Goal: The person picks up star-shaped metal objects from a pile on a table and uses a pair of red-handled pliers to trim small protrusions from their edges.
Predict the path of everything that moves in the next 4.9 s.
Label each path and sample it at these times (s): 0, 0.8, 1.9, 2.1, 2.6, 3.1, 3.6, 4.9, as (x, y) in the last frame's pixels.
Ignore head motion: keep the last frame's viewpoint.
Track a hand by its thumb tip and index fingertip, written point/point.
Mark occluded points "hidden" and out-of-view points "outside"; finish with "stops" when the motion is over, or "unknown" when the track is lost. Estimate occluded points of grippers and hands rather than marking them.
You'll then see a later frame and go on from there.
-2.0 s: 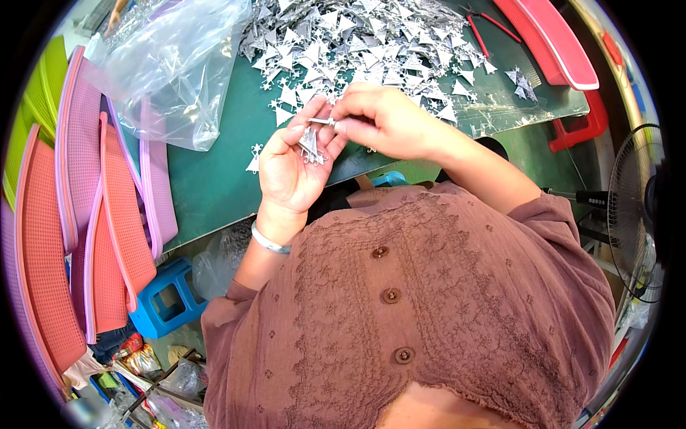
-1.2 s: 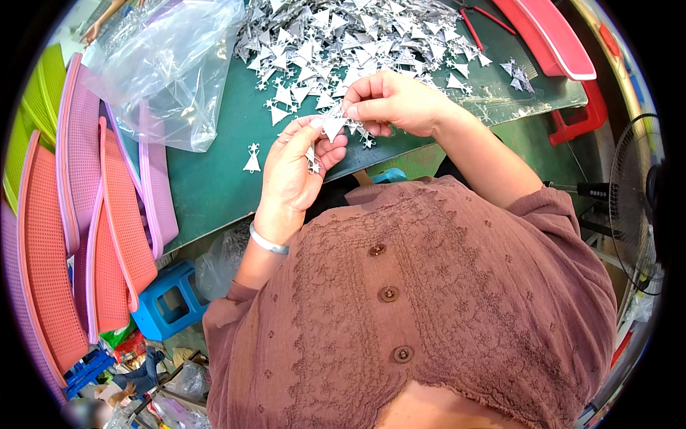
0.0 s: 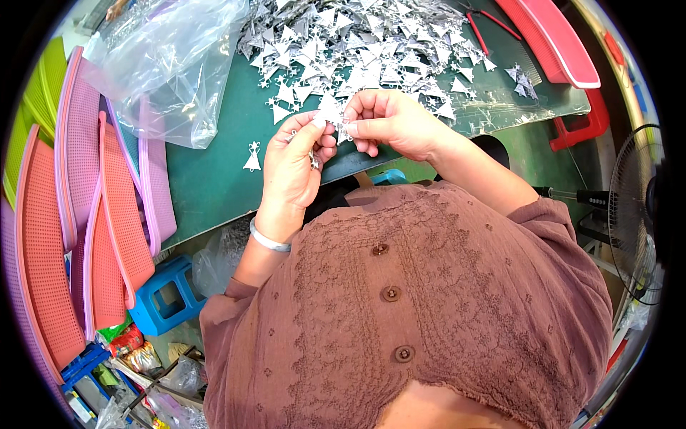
bunch of silver metal charms: (313, 158) (317, 159) (310, 148) (311, 148) (319, 149) (319, 147) (319, 147) (262, 209)
tangled silver triangular charms: (331, 115) (336, 120) (337, 123) (338, 123) (346, 115) (361, 106) (362, 107) (298, 160)
left hand: (317, 121)/(319, 116) (316, 121)/(320, 121) (333, 130)/(324, 122) (333, 130)/(324, 122) (299, 111)/(336, 115) (275, 109)/(341, 101) (266, 109)/(338, 97) (249, 180)/(256, 166)
right hand: (350, 128)/(347, 124) (367, 118)/(339, 101) (357, 102)/(330, 85) (357, 103)/(332, 88) (349, 103)/(341, 100) (359, 87)/(352, 89) (361, 87)/(357, 90) (286, 139)/(274, 137)

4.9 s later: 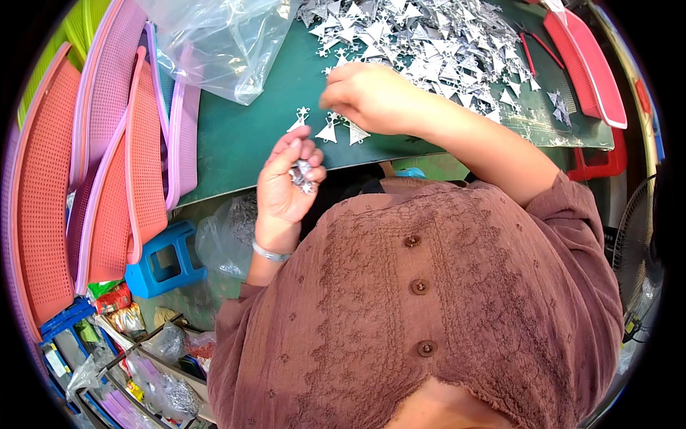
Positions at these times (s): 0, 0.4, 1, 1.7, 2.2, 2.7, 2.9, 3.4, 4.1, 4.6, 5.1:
bunch of silver metal charms: (302, 176) (272, 178) (310, 138) (333, 134) (336, 134) (332, 125) (333, 125) (346, 144) (402, 154) (395, 150) (368, 140)
silver triangular charm with stars: (299, 121) (297, 118) (321, 97) (344, 89) (347, 90) (348, 88) (350, 88) (365, 100) (418, 108) (524, 99) hidden
left hand: (294, 143)/(304, 130) (263, 148)/(269, 137) (306, 100)/(312, 97) (331, 94)/(336, 92) (336, 95)/(340, 93) (351, 106)/(349, 99) (351, 104)/(351, 98) (355, 108)/(355, 109) (415, 121)/(413, 122) (403, 118)/(413, 119) (368, 107)/(381, 105)
right hand: (340, 110)/(328, 105) (307, 114)/(304, 108) (329, 95)/(326, 104) (372, 104)/(356, 103) (369, 108)/(357, 103) (374, 104)/(363, 100) (375, 106)/(365, 100) (392, 82)/(378, 76) (435, 86)/(419, 83) (527, 89)/(523, 82) (530, 97)/(526, 87)

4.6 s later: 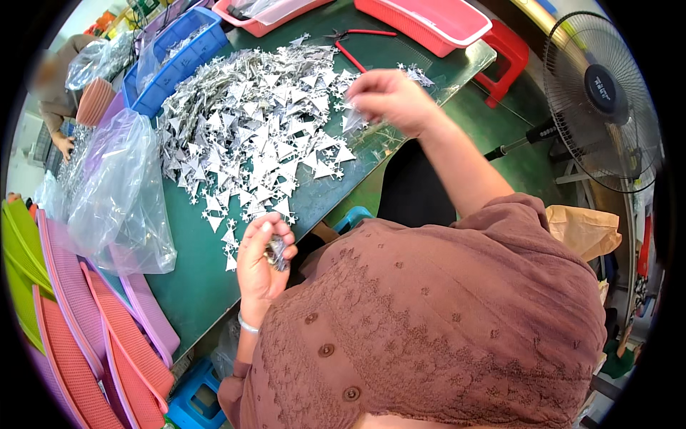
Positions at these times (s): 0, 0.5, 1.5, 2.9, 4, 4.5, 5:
bunch of silver metal charms: (275, 252) (255, 255) (273, 241) (286, 221) (292, 228) stops
silver triangular charm with stars: (351, 106) (351, 106) (352, 108) (286, 181) (288, 195) (279, 183) (278, 184)
left hand: (265, 224)/(275, 218) (239, 232)/(248, 221) (261, 214)/(271, 206) (281, 191)/(281, 184) (283, 196)/(292, 187) (271, 193)/(293, 187) (272, 195)/(293, 188)
right hand: (354, 103)/(348, 99) (376, 96)/(369, 88) (355, 113)/(364, 106) (303, 174)/(297, 174) (297, 183)/(291, 182) (291, 161)/(280, 167) (292, 165)/(279, 170)

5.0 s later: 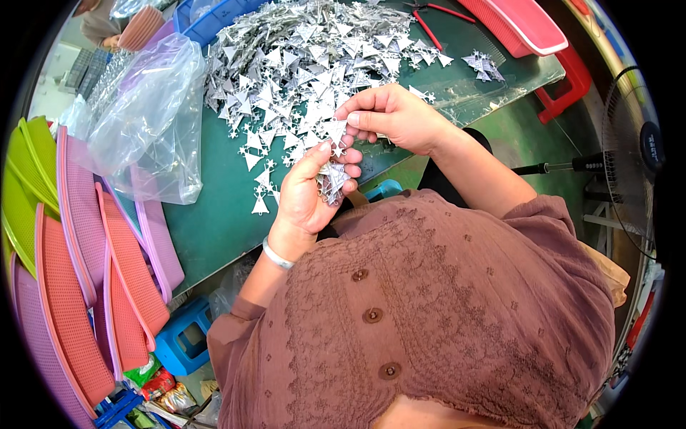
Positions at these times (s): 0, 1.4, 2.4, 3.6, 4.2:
bunch of silver metal charms: (332, 181) (315, 183) (317, 176) (313, 178) (318, 182)
silver triangular charm with stars: hidden (346, 118) (331, 123) (330, 136) (329, 137)
left hand: (322, 144)/(346, 141) (283, 143)/(320, 165) (316, 134)/(321, 129) (305, 136)/(316, 139) (316, 143)/(319, 141)
right hand: (351, 118)/(335, 120) (358, 116)/(350, 109) (342, 126)/(338, 130) (345, 139)/(337, 141) (343, 141)/(336, 142)

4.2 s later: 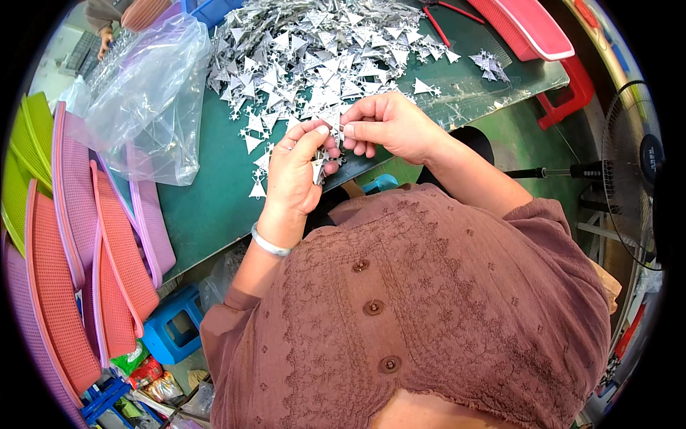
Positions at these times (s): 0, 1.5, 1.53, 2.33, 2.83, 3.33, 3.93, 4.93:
bunch of silver metal charms: (319, 167) (320, 168) (319, 169) (312, 160) (312, 160) (330, 144) (301, 153) hidden
silver triangular charm with stars: (333, 123) (460, 77) (462, 71) (459, 40) (456, 29) (352, 101) hidden hidden
left hand: (320, 128)/(323, 126) (319, 133)/(326, 137) (318, 133)/(325, 138) (310, 127)/(317, 130) (311, 126)/(319, 126) (318, 104)/(337, 105) (272, 125)/(304, 115) (142, 89)/(136, 91)
right hand: (348, 128)/(341, 128) (473, 83)/(477, 85) (476, 77)/(478, 80) (479, 46)/(477, 42) (467, 35)/(468, 38) (371, 92)/(365, 107) (325, 158)/(315, 139) (379, 126)/(374, 115)

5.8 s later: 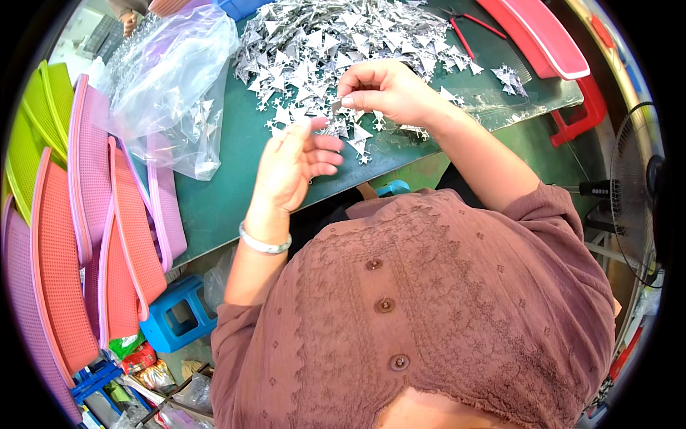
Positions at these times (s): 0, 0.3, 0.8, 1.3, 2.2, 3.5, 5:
silver triangular charm with stars: (337, 105) (339, 123) (357, 129) (504, 84) (506, 90) stops
silver triangular charm with stars: (448, 95) (448, 95) (448, 95) (448, 95) (447, 98) (384, 118) (379, 121)
left hand: (303, 121)/(326, 125) (315, 122)/(323, 116) (329, 118)/(339, 112) (311, 126)/(322, 122) (307, 139)/(318, 134) (363, 111)/(372, 113) (365, 109)/(372, 84)
right hand: (348, 108)/(347, 104) (359, 124)/(353, 119) (371, 129)/(366, 125) (502, 91)/(502, 90) (460, 106)/(459, 98) (405, 130)/(394, 134) (395, 136)/(389, 139)

